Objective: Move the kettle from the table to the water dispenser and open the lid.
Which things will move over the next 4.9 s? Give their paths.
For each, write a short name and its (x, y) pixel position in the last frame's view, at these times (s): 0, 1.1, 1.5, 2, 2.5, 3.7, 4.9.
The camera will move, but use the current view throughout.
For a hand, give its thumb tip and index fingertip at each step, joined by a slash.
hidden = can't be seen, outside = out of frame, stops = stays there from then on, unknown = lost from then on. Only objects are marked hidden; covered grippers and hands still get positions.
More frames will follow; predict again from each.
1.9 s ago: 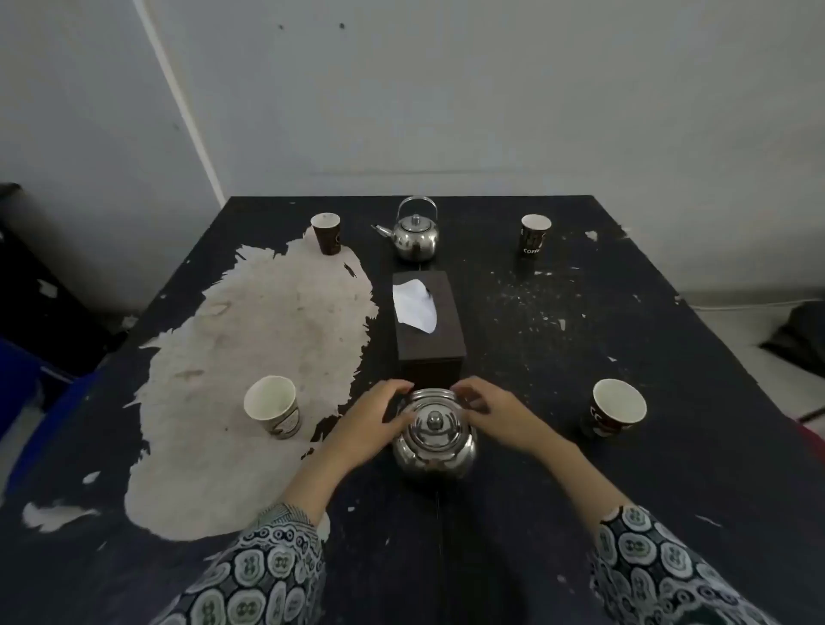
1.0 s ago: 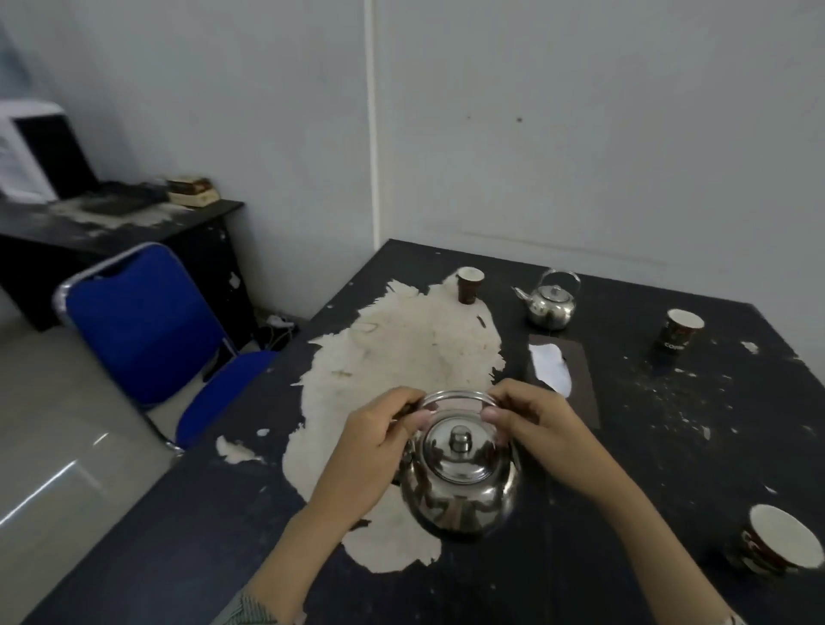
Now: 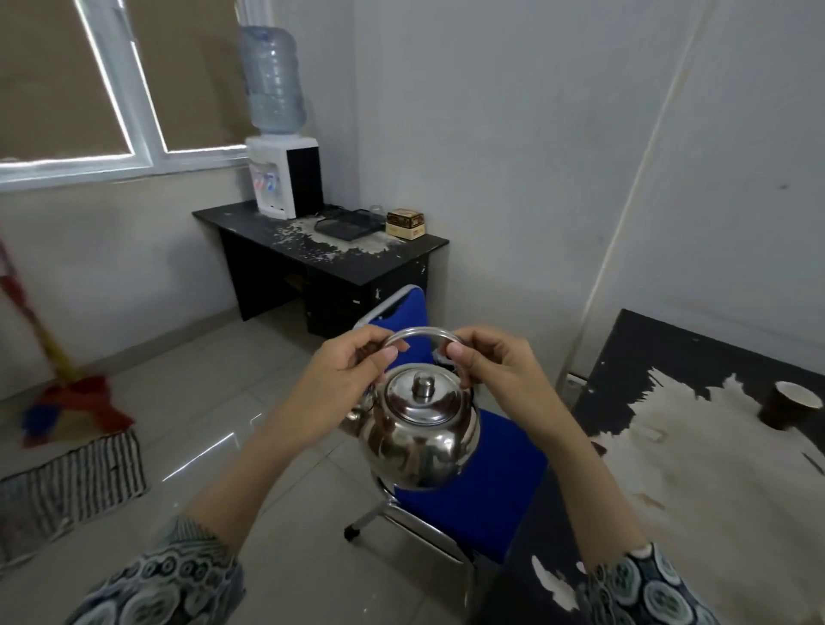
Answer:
stainless steel kettle: (419, 432) (215, 222) (215, 191) (241, 192) (261, 200) (274, 217) (270, 212)
round steel kettle lid: (423, 393) (198, 194) (203, 169) (234, 175) (257, 189) (273, 211) (270, 207)
left hand: (390, 349)/(406, 346) (209, 192)/(214, 195) (210, 170)/(214, 172) (236, 175)/(239, 176) (258, 191)/(260, 192) (271, 206)/(276, 205) (270, 214)/(277, 207)
right hand: (444, 346)/(432, 353) (226, 189)/(219, 189) (223, 167)/(220, 168) (248, 175)/(248, 177) (266, 191)/(266, 192) (283, 208)/(288, 210) (270, 206)/(277, 210)

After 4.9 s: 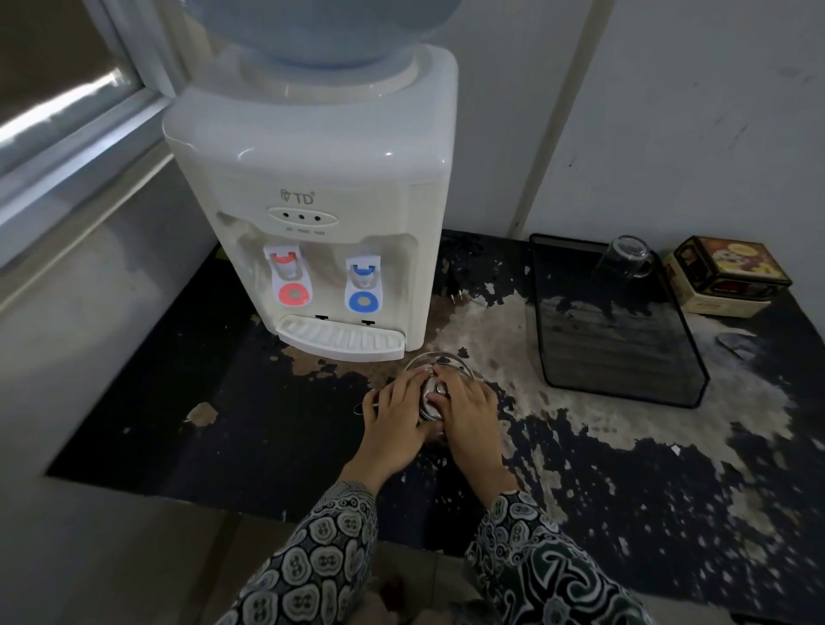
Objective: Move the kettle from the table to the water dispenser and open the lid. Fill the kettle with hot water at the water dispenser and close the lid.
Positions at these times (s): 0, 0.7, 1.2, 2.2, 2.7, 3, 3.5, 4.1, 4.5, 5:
stainless steel kettle: (432, 402) (438, 407) (442, 407) (413, 430) (396, 433) (381, 429) (356, 397) (304, 333) (304, 328) (291, 324)
round steel kettle lid: (434, 394) (452, 381) (500, 424) (509, 429) stops
left hand: (440, 415)/(428, 363) (443, 418)/(425, 361) (446, 419)/(427, 364) (371, 426)/(368, 405) (418, 474)/(371, 401) (384, 467)/(330, 402) (382, 434)/(302, 381) (328, 367)/(268, 308) (326, 357)/(267, 301) (317, 347)/(261, 295)
right hand: (434, 392)/(433, 374) (475, 370)/(464, 370) (500, 422)/(506, 415) (436, 404)/(438, 418) (426, 398)/(439, 435) (426, 384)/(425, 354) (405, 361)/(405, 367) (360, 315)/(361, 309) (349, 317)/(342, 308) (301, 291)/(305, 311)

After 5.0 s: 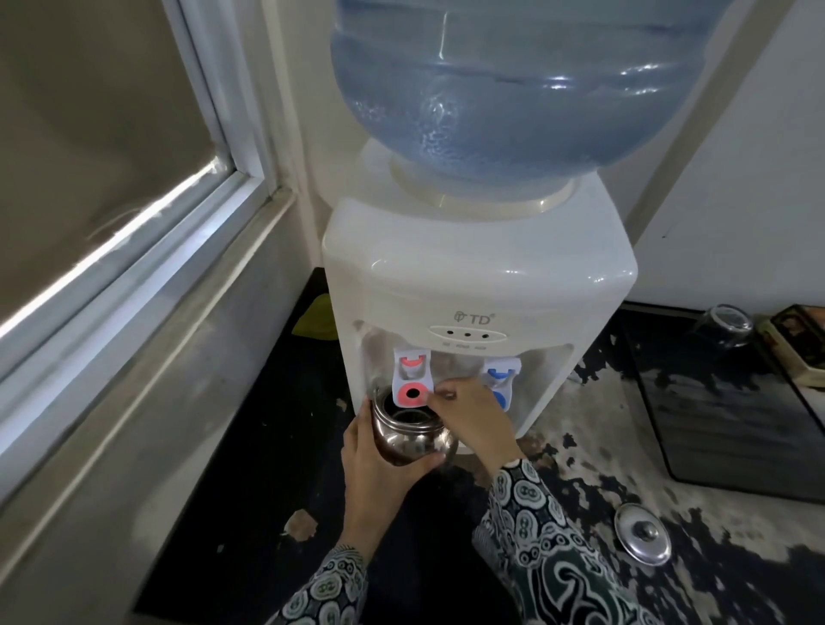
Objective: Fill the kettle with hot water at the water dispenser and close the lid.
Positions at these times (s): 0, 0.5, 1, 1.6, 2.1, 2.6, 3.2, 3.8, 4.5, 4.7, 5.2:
right hand: (423, 393)/(430, 416) (428, 411)/(443, 435) (443, 418)/(437, 426) (440, 435)/(437, 426) (440, 436)/(437, 424) (441, 434)/(438, 423) (440, 435)/(438, 424) (441, 436)/(437, 422) (445, 431)/(443, 406) (461, 415)/(459, 399) (434, 397)/(423, 395)

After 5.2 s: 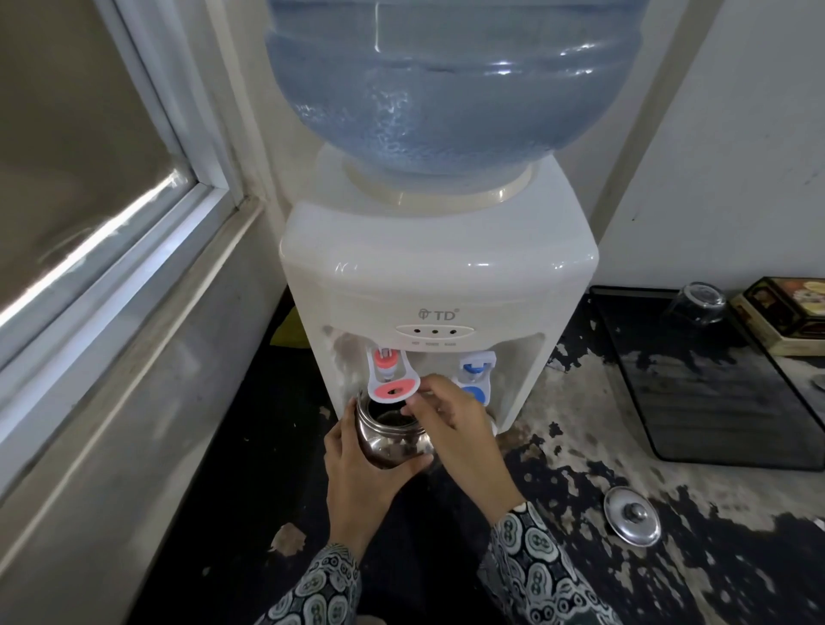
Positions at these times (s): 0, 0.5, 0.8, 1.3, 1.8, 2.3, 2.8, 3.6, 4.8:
stainless steel kettle: (393, 432) (394, 432) (391, 434) (395, 429) (405, 443) (499, 504) (552, 530) (573, 538) (549, 533)
round steel kettle lid: (632, 515) (632, 515) (632, 515) (632, 515) (632, 515) (632, 515) (632, 515) (635, 497) (523, 506)
red hot water tap lever: (394, 388) (394, 391) (390, 405) (389, 396) stops
left hand: (434, 464)/(359, 396) (433, 464)/(358, 395) (431, 466)/(361, 396) (435, 464)/(359, 393) (445, 484)/(360, 407) (551, 556)/(462, 481) (593, 583)/(506, 506) (609, 584)/(531, 508) (594, 569)/(511, 493)
right hand: (408, 397)/(397, 396) (406, 380)/(415, 400) (407, 402)/(417, 411) (441, 418)/(467, 412) (424, 452)/(461, 416) (521, 520)/(556, 476) (597, 524)/(619, 493) (657, 502)/(649, 486) (546, 519)/(532, 497)

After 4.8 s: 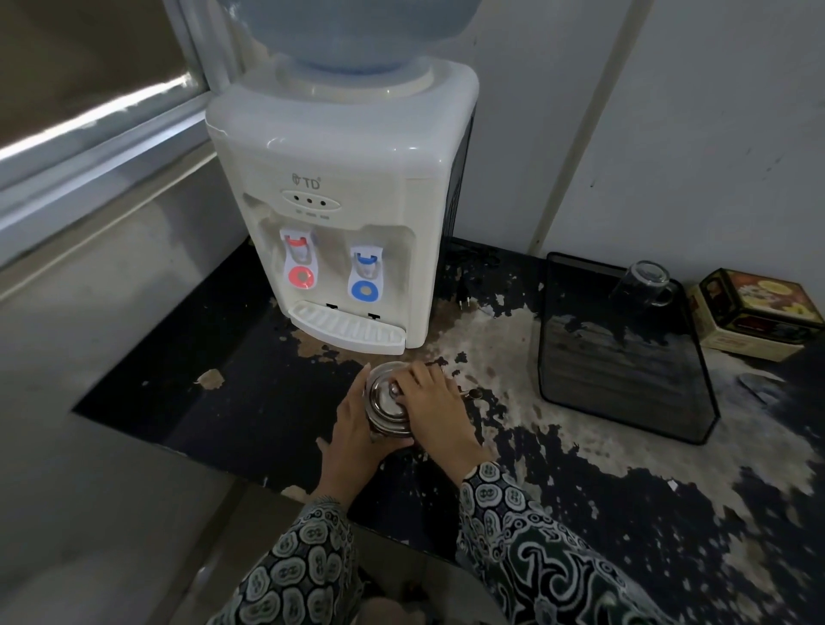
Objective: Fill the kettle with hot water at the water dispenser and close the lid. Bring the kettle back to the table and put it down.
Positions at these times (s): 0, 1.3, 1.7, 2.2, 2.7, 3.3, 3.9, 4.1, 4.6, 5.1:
stainless steel kettle: (393, 403) (397, 412) (400, 411) (485, 519) outside hidden hidden hidden hidden hidden
round steel kettle lid: (393, 392) (399, 397) (401, 396) (485, 486) outside hidden hidden hidden hidden hidden
left hand: (420, 437)/(374, 367) (398, 389)/(382, 392) (395, 378)/(385, 386) (503, 463)/(494, 482) outside unknown
right hand: (401, 398)/(396, 381) (415, 385)/(413, 386) (416, 379)/(422, 395) (514, 443)/(510, 452) outside unknown

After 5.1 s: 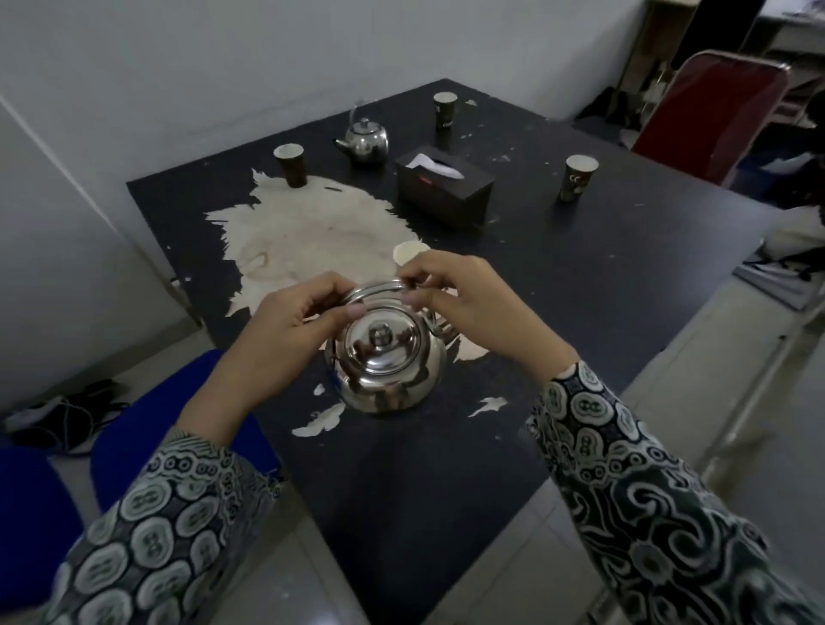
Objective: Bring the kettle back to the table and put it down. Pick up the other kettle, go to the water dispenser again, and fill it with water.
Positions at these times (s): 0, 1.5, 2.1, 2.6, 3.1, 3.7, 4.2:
stainless steel kettle: (385, 357) (562, 207) (562, 200) (550, 187) stops
round steel kettle lid: (382, 340) (541, 217) (538, 212) (537, 212) hidden hidden hidden
stainless steel kettle: (366, 140) (366, 140) (366, 140) (366, 140) (366, 140) (373, 144) (389, 101)
left hand: (371, 303)/(375, 309) (542, 199)/(541, 200) (530, 186)/(530, 187) (412, 164)/(409, 161) (373, 190)/(352, 192) (380, 193)/(374, 215) (396, 56)/(352, 48)
right hand: (409, 295)/(399, 286) (555, 198)/(549, 197) (547, 191)/(540, 193) (472, 120)/(470, 122) (392, 98)/(384, 93) (362, 109)/(360, 109) (375, 47)/(374, 51)

